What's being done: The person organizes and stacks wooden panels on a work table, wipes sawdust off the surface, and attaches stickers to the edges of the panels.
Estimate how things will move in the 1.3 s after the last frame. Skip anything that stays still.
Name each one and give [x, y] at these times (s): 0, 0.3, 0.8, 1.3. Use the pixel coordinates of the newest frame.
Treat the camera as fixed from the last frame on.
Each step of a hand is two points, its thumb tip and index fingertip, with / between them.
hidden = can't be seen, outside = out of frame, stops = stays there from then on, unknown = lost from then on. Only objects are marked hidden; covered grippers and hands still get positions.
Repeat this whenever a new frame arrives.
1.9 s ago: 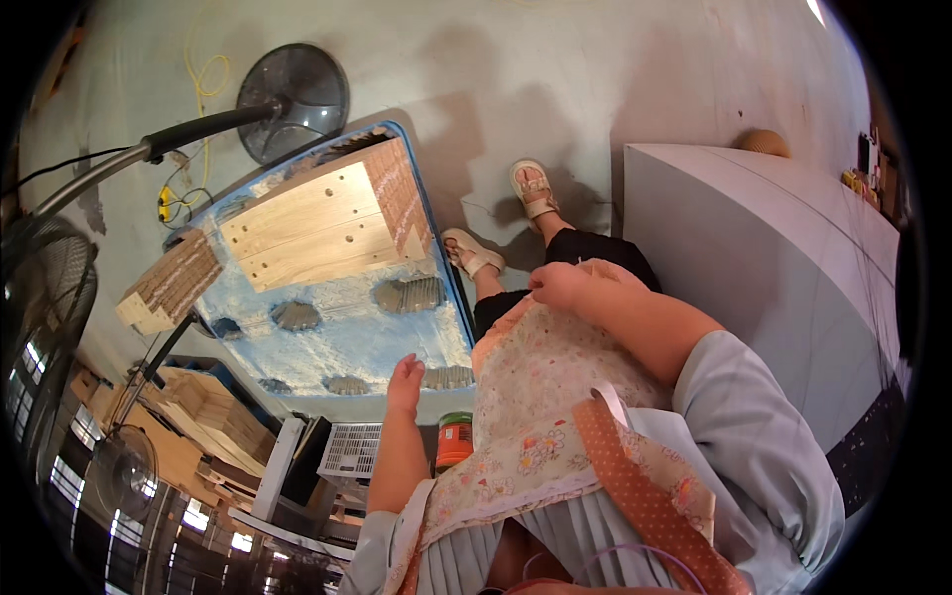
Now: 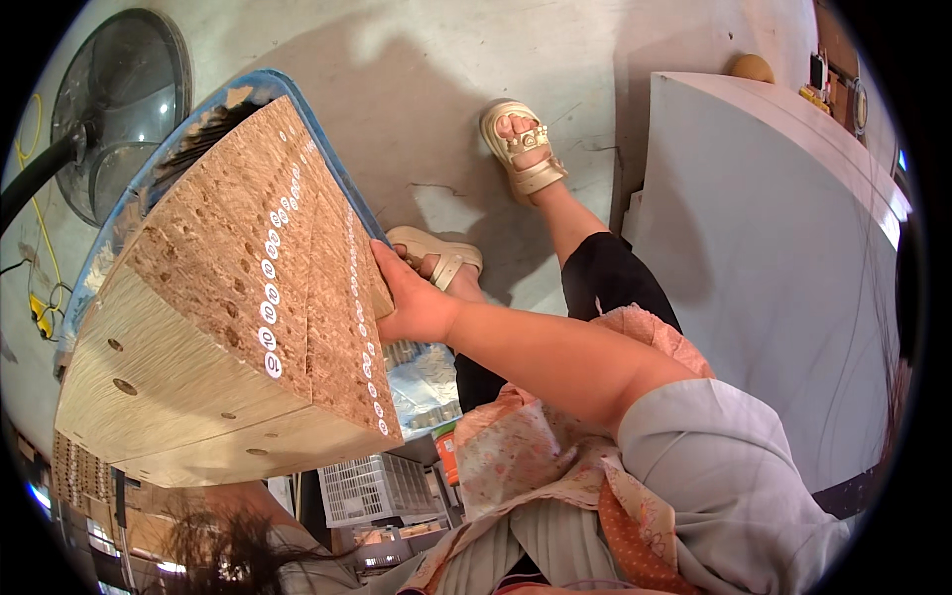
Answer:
small stack of wooden panels: [381, 295] [381, 295] [402, 346] [361, 539]
right hand: [368, 337]/[371, 244] [367, 338]/[367, 240] [422, 389]/[418, 287] [488, 586]/[479, 461]

